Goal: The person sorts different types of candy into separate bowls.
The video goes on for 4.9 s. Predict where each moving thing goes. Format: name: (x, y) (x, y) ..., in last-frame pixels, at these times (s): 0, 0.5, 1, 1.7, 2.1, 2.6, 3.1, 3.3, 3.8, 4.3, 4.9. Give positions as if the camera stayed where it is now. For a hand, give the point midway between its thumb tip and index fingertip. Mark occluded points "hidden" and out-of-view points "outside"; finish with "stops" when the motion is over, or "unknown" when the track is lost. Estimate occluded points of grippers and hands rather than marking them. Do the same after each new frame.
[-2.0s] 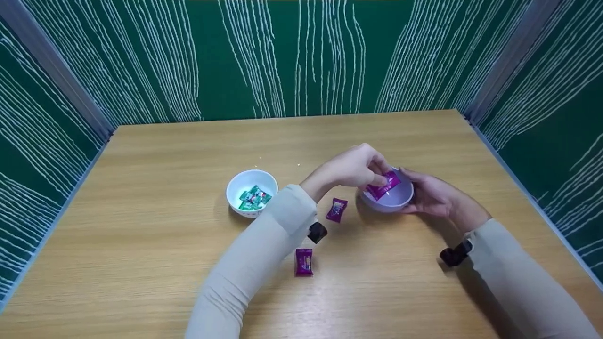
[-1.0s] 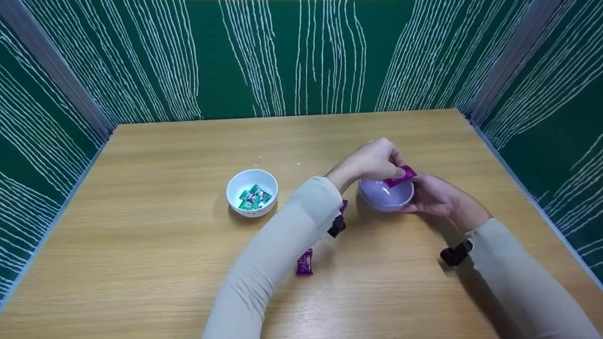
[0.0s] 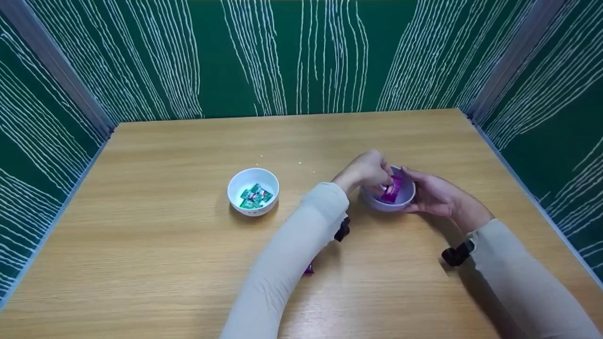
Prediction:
purple wrapped candy: (339, 208) (339, 208) (339, 208) (339, 208) (339, 208) (336, 212) (336, 213) (337, 212) (347, 202) (364, 187) (385, 178)
left hand: (403, 181) (406, 184) (408, 184) (365, 182) (356, 200) (357, 205) (357, 209) (357, 209) (368, 199) (387, 181) (404, 174)

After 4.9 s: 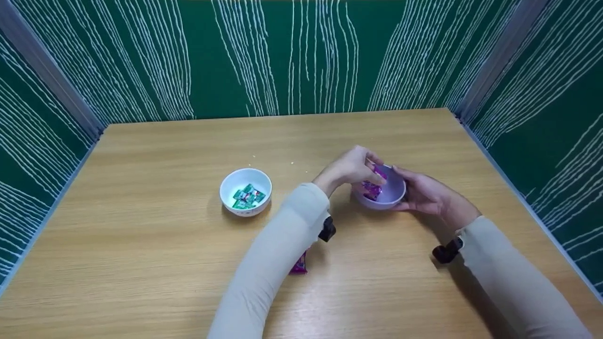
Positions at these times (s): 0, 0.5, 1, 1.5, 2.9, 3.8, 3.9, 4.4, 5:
purple wrapped candy: (377, 176) (377, 188) (375, 186) (380, 190) stops
purple wrapped candy: (300, 264) (300, 264) (300, 264) (300, 264) (298, 260) (311, 264) (317, 260) (338, 235) (357, 206)
left hand: (395, 172) (399, 176) (391, 176) (384, 176) (315, 262) (328, 266) (333, 262) (358, 233) (378, 203)

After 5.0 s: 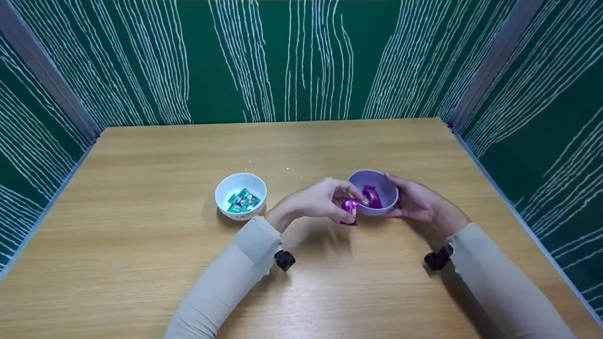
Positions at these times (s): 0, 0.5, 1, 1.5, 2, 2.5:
purple wrapped candy: (350, 211) (353, 193) (363, 181) (360, 186) (356, 188) (359, 199)
left hand: (370, 208) (372, 190) (379, 178) (375, 179) (371, 183) (354, 190)

